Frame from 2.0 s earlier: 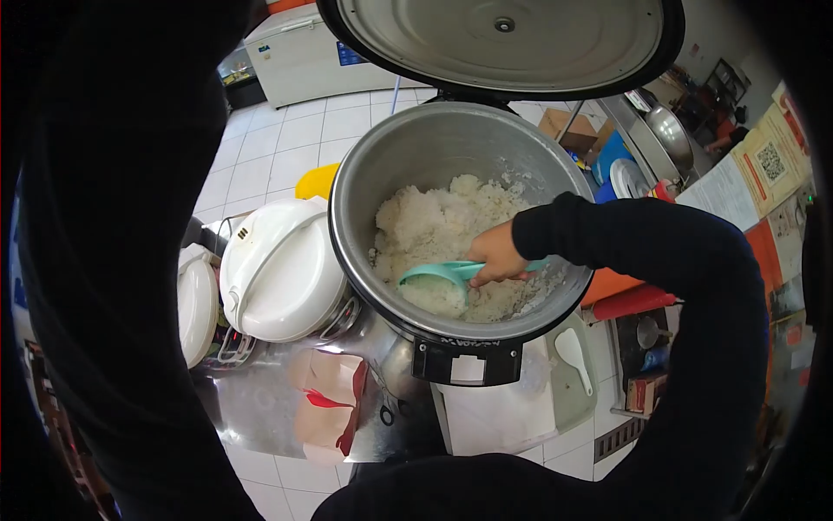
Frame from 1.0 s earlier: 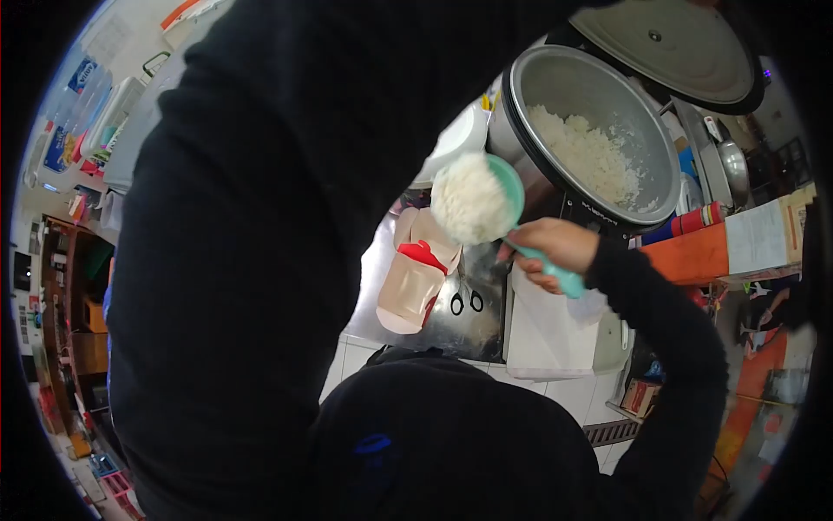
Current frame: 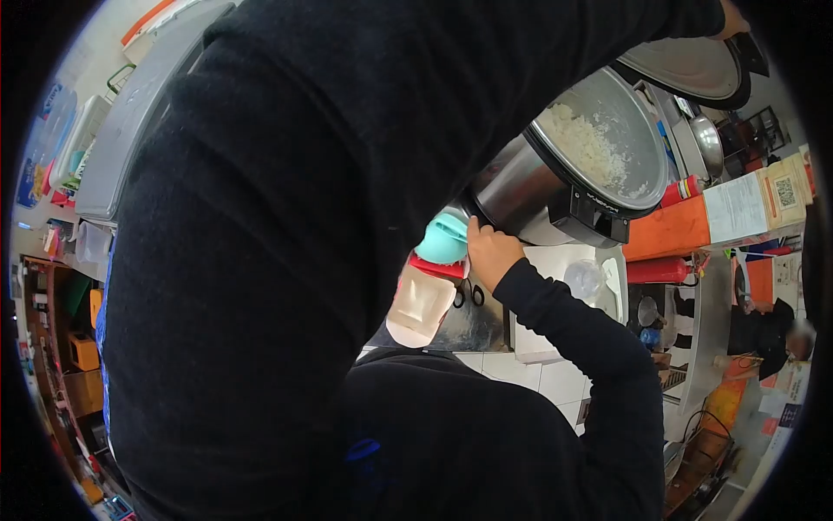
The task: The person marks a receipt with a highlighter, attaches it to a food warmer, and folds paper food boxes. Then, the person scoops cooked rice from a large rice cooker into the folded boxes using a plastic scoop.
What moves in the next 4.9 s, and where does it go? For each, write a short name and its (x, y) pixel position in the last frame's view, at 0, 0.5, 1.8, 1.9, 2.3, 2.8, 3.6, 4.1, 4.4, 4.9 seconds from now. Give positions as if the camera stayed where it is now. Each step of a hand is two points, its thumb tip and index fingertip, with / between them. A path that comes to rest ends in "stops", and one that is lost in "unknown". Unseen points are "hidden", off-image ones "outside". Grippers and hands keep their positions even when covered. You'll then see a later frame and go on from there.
teal plastic rice scoop: (444, 240) (455, 241) (496, 232) (502, 233) (504, 282) (521, 263) (502, 265) (472, 233) (456, 241) (461, 214)
large steel rice cooker lid: (687, 68) (685, 69) (700, 80) (707, 82) (585, 116) stops
red and tan paper food box: (440, 259) (440, 259) (440, 259) (440, 259) (440, 259) (459, 215) (458, 224) (449, 226) (444, 230) (448, 233)
right hand: (480, 246)/(480, 224) (493, 246)/(486, 218) (504, 261)/(503, 264) (506, 265)/(503, 268) (506, 297)/(503, 305) (478, 256)/(495, 258) (480, 255)/(483, 251) (506, 238)/(508, 219) (476, 224)/(480, 225) (493, 210)/(494, 196)

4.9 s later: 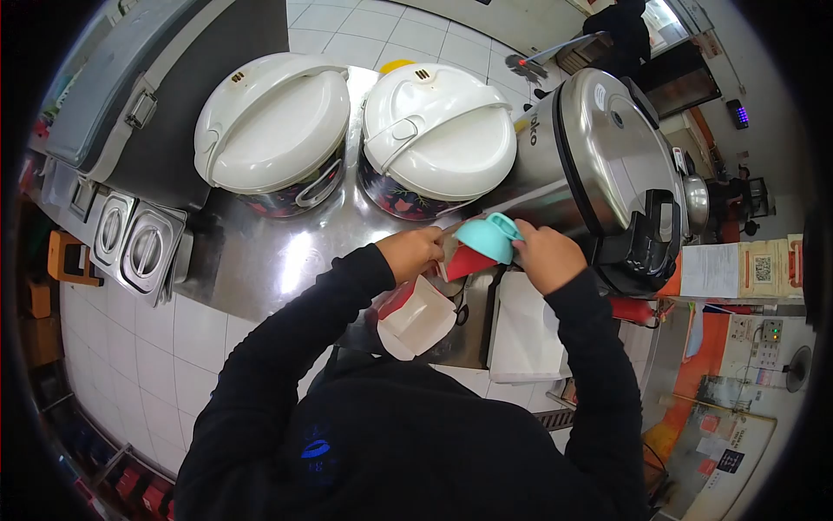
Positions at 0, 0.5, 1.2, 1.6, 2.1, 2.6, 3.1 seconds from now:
teal plastic rice scoop: (485, 238) (529, 261) (547, 309) (552, 314) (543, 319) (540, 325) (597, 339)
left hand: (432, 264)/(439, 261) (462, 266)/(459, 248) (471, 258)/(476, 245) (487, 242)/(489, 236) (487, 239)/(485, 231) (489, 246)/(500, 229) (597, 285)/(618, 245)
right hand: (520, 243)/(522, 228) (555, 297)/(562, 275) (568, 338)/(569, 320) (571, 342)/(573, 323) (564, 345)/(566, 326) (561, 349)/(563, 330) (602, 360)/(596, 350)

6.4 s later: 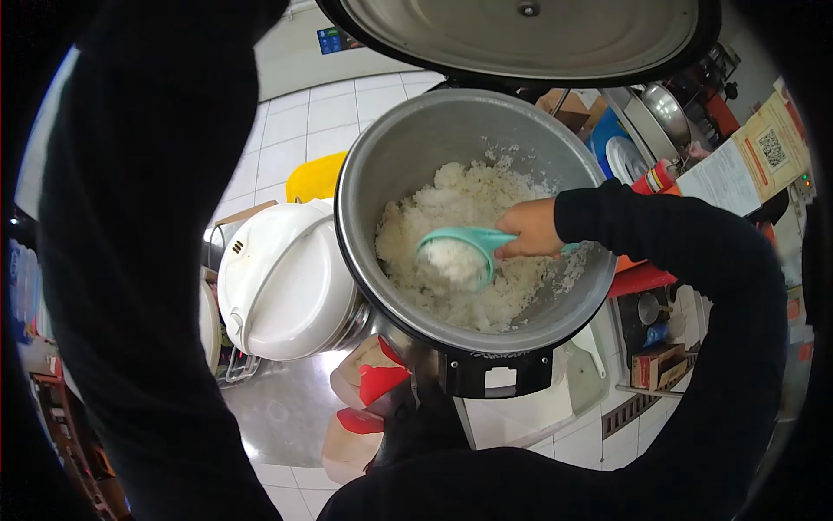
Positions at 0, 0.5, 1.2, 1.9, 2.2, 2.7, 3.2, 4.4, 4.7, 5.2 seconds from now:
teal plastic rice scoop: hidden (460, 298) (587, 388) (406, 487) (368, 492) (384, 503) (527, 479) (627, 443) (626, 445) (616, 447)
large steel rice cooker lid: hidden (530, 6) (527, 60) (490, 187) stops

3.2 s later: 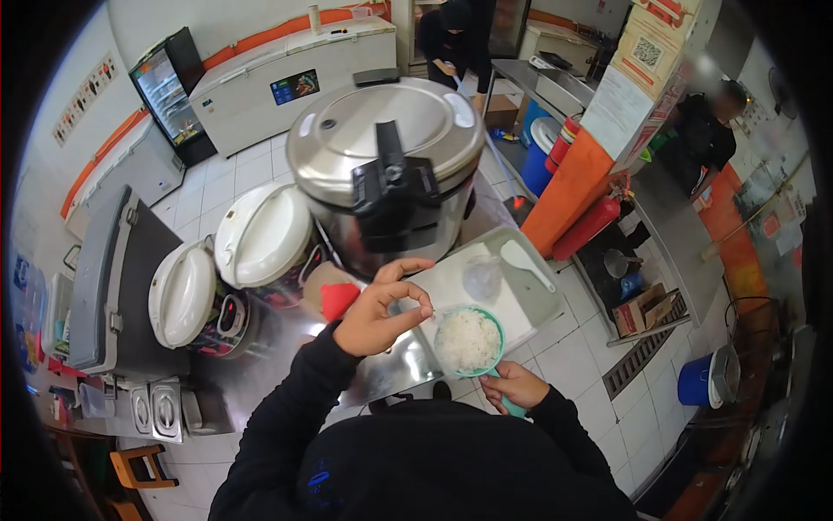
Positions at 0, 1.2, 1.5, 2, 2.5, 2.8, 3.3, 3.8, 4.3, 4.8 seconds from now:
teal plastic rice scoop: (469, 341) (581, 328) (585, 334) (573, 335) (552, 331) (514, 321) (318, 333) (322, 333) (323, 346) (335, 362)
left hand: (428, 315)/(427, 312) (598, 290)/(600, 287) (529, 297)/(526, 295) (524, 297)/(525, 288) (532, 305)/(534, 294) (485, 344)/(483, 330) (306, 382)/(295, 365) (302, 388)/(280, 349) (303, 395)/(281, 352) (312, 397)/(289, 354)
right hand: (481, 378)/(480, 386) (586, 355)/(574, 356) (589, 360)/(578, 362) (576, 362)/(565, 364) (547, 366)/(537, 369) (512, 360)/(502, 364) (326, 344)/(335, 350) (333, 343)/(332, 330) (332, 347)/(322, 327) (319, 352)/(320, 343)

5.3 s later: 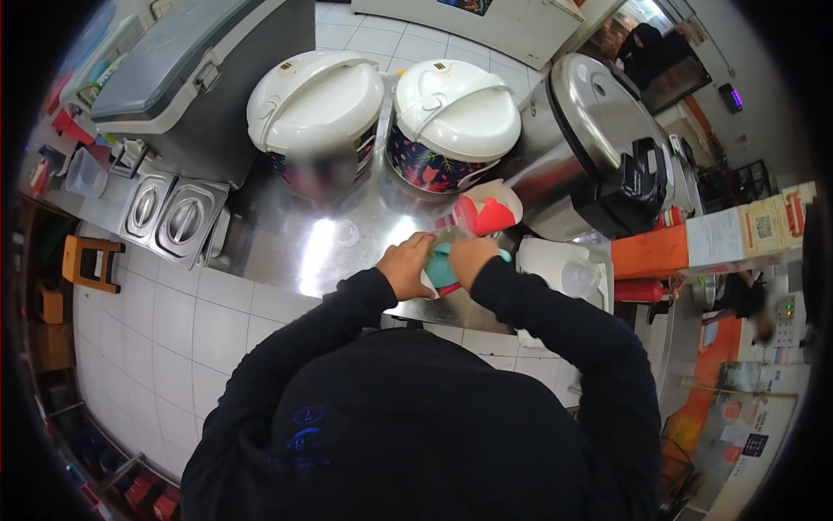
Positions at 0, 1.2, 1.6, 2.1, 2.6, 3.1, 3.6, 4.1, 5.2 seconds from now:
teal plastic rice scoop: (441, 267) (569, 277) (570, 275) hidden hidden hidden hidden hidden hidden
red and tan paper food box: (488, 210) (488, 210) (487, 207) (487, 204) (142, 285) (87, 460) (106, 495) hidden hidden
red and tan paper food box: (439, 276) (481, 262) (455, 260) (271, 413) (132, 497) outside hidden hidden hidden
left hand: (430, 296)/(433, 239) (477, 286)/(439, 240) (460, 290)/(436, 266) (295, 419)/(252, 401) (151, 489)/(139, 495) (146, 518)/outside unknown
right hand: (460, 255)/(460, 243) (571, 283)/(586, 261) (496, 232)/(504, 206) (480, 222)/(494, 212) (161, 324)/(161, 304) (86, 455)/(83, 453) (103, 488)/(101, 486) unknown

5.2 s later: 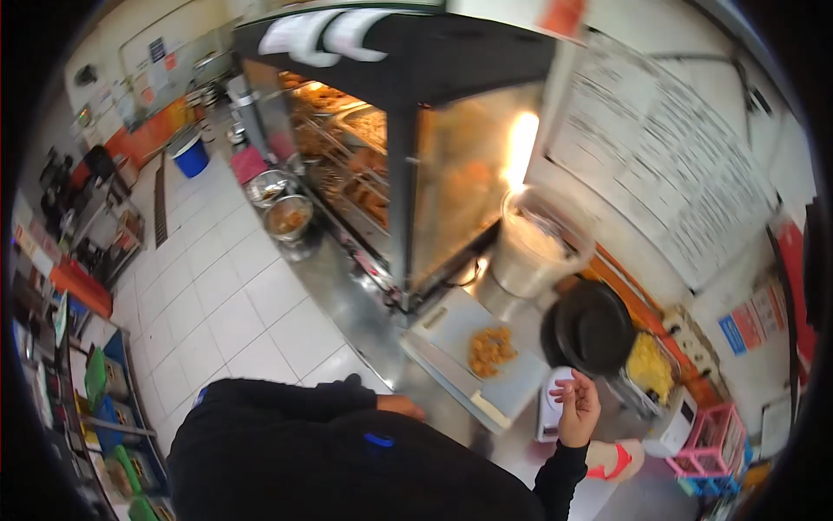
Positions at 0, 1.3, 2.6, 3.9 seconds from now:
left hand: (424, 432)/(415, 429) (162, 230)/(163, 235) (144, 214)/(145, 218) (206, 122)/(207, 125)
right hand: (569, 386)/(573, 372) (183, 204)/(185, 207) (221, 106)/(228, 99) (197, 122)/(199, 124)

